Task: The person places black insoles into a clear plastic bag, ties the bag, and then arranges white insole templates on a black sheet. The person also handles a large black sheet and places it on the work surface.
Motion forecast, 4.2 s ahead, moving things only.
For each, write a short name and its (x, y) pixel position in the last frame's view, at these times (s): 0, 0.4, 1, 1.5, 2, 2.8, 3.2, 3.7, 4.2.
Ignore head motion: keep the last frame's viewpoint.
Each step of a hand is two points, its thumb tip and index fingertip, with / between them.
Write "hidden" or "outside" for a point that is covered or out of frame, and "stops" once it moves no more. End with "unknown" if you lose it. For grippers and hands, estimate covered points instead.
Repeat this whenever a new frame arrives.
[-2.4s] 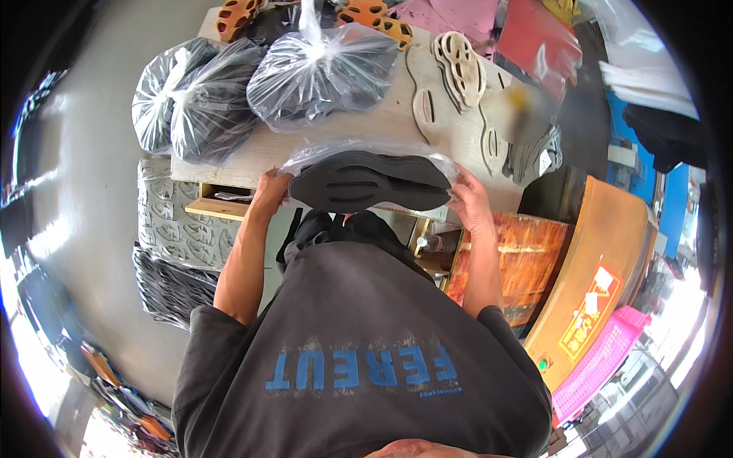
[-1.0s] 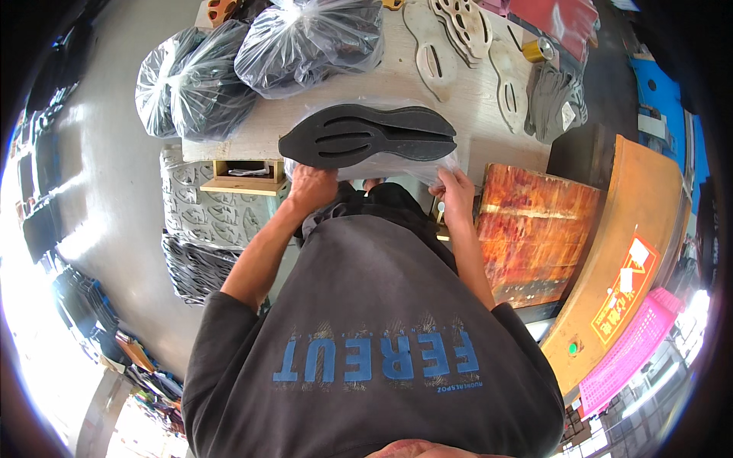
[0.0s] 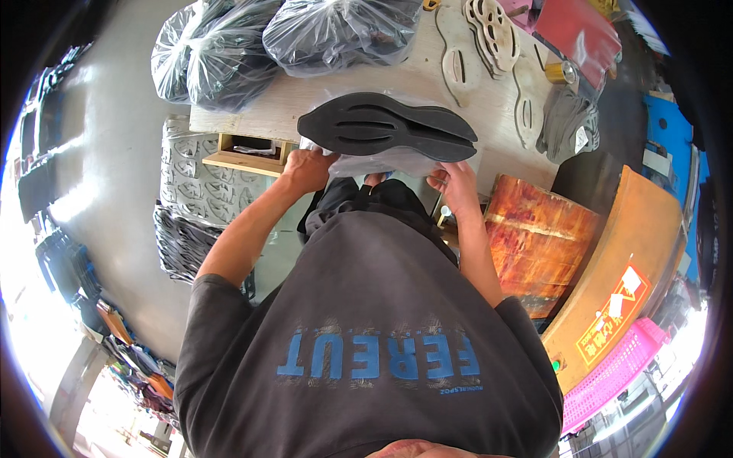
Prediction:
clear plastic bag: (384, 158) (376, 155) (360, 110) (357, 145) (377, 150) (343, 126) (325, 92) (381, 107) (420, 130)
left hand: (323, 171)/(331, 158) (320, 166)/(319, 153) (341, 136)/(339, 141) (339, 126)/(337, 134) (343, 125)/(338, 122) (312, 113)/(320, 110) (306, 98)/(301, 100) (297, 148)/(293, 147) (288, 142)/(296, 105)
right hand: (445, 156)/(442, 157) (448, 158)/(448, 161) (350, 143)/(336, 91) (312, 137)/(320, 138) (338, 130)/(349, 118) (333, 105)/(345, 102) (384, 82)/(378, 62) (489, 88)/(478, 72) (517, 141)/(515, 131)

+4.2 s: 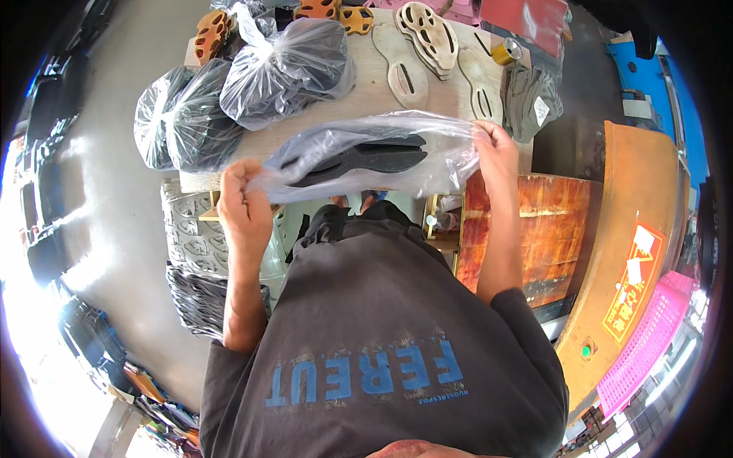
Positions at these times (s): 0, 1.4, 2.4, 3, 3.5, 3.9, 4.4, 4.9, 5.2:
clear plastic bag: (366, 151) (269, 159) (318, 187) (317, 152) (325, 147) (282, 154) (332, 168) stops
left hand: (252, 190)/(252, 158) (146, 257)/(162, 188) (217, 199)/(213, 140) (255, 155)/(281, 158) (264, 165)/(289, 148) (337, 196)/(341, 126) (324, 135)/(339, 165) (321, 157)/(336, 141) (323, 147)/(330, 129)
right hand: (471, 132)/(468, 124) (507, 180)/(497, 136) (514, 244)/(505, 186) (423, 133)/(411, 142) (397, 134)/(390, 136) (330, 180)/(328, 168) (351, 142)/(345, 130) (335, 136)/(318, 126) (346, 142)/(329, 130)

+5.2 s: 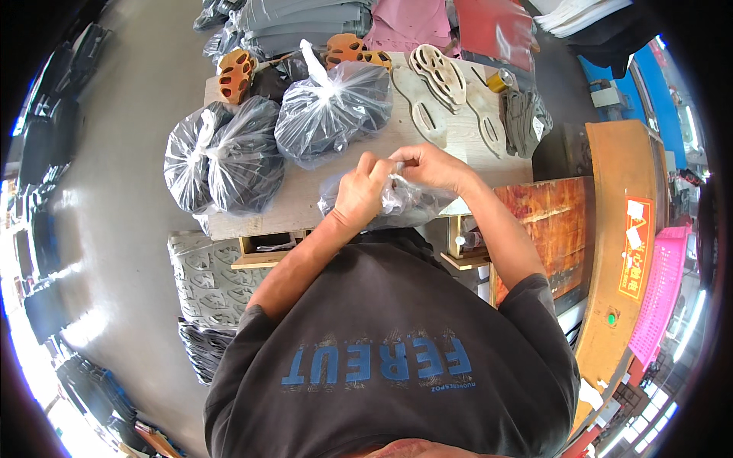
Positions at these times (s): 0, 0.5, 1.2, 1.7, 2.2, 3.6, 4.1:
left hand: (384, 181)/(393, 164) (403, 177)/(393, 163) (398, 171)/(393, 169) (368, 170)/(365, 160) (387, 235)/(388, 230) (406, 163)/(398, 169) (410, 159)/(394, 179)
right hand: (403, 175)/(385, 166) (406, 159)/(394, 146) (412, 169)/(393, 142) (402, 174)/(388, 160) (421, 156)/(418, 143) (421, 166)/(419, 164) (406, 179)/(404, 175)

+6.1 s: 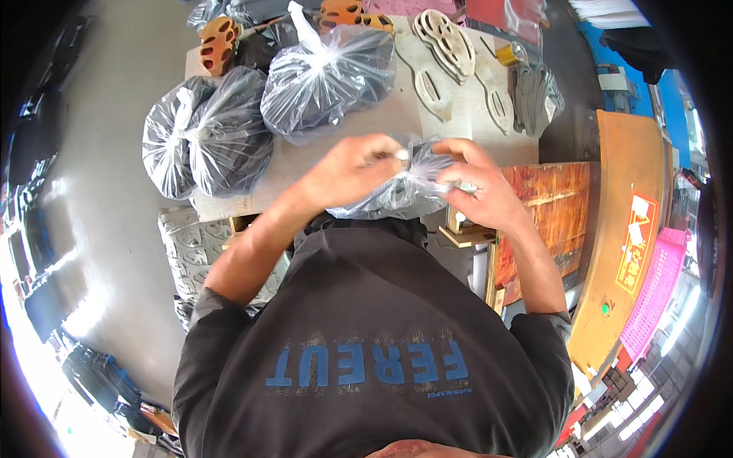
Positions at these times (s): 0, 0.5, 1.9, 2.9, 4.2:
clear plastic bag: (392, 185) (406, 179) (495, 158) (455, 157) (433, 139)
stack of black insoles: (389, 191) (389, 191) (481, 157) (447, 158) (429, 140)
left hand: (400, 165)/(402, 161) (385, 147)/(388, 167) (536, 208)/(527, 205) (571, 223)/(561, 209) (349, 66)/(329, 83)
right hand: (447, 187)/(441, 179) (448, 139)/(444, 134) (453, 170)/(433, 172) (473, 150)/(455, 153) (437, 213)/(436, 201)

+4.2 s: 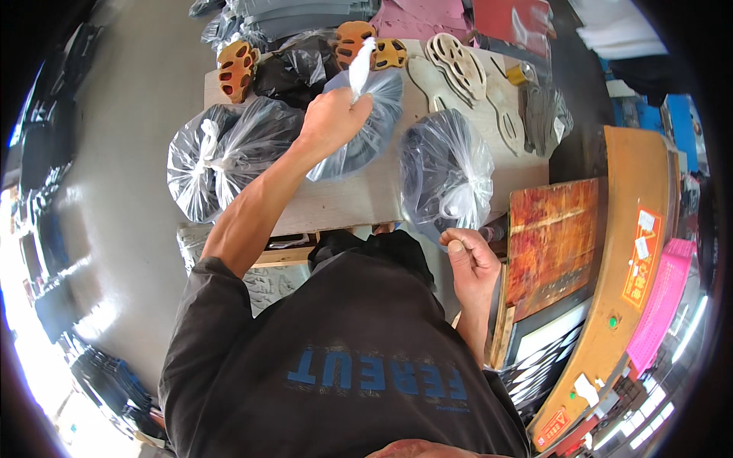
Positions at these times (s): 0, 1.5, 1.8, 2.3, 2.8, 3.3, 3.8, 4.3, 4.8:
knotted clear bag of dark insoles: (355, 124) (368, 189) (369, 192) (373, 191) (369, 189) (371, 190) (365, 193) (368, 202) (366, 195)
left hand: (367, 100)/(348, 116) (380, 194)/(369, 191) (371, 188)/(367, 185) (366, 187)/(359, 186) (363, 184)/(362, 181) (367, 185)/(364, 181) (366, 184)/(361, 187) (372, 184)/(364, 170) (306, 190)/(311, 207)
right hand: (450, 243)/(449, 232) (389, 177)/(384, 171) (395, 172)/(384, 160) (379, 184)/(376, 177) (381, 167)/(382, 158) (384, 163)/(382, 158) (374, 186)/(351, 160) (370, 165)/(356, 148) (405, 123)/(395, 113)

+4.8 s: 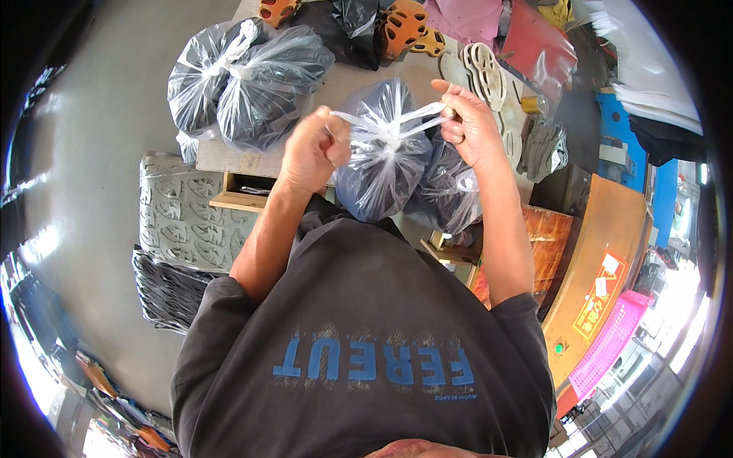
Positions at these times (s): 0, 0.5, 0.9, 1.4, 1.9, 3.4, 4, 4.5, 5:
left hand: (333, 120)/(331, 139) (401, 136)/(402, 131) (406, 136)/(396, 142) (370, 206)/(376, 200) (367, 156)/(366, 147) (392, 157)/(397, 147) (364, 146)/(359, 143) (363, 148)/(360, 147) (372, 147)/(369, 145)
right hand: (444, 96)/(435, 86) (408, 146)/(394, 125) (415, 134)/(403, 120) (436, 86)/(427, 83) (407, 163)/(403, 159) (393, 145)/(396, 140) (380, 157)/(383, 152) (380, 154)/(382, 146) (389, 151)/(390, 147)

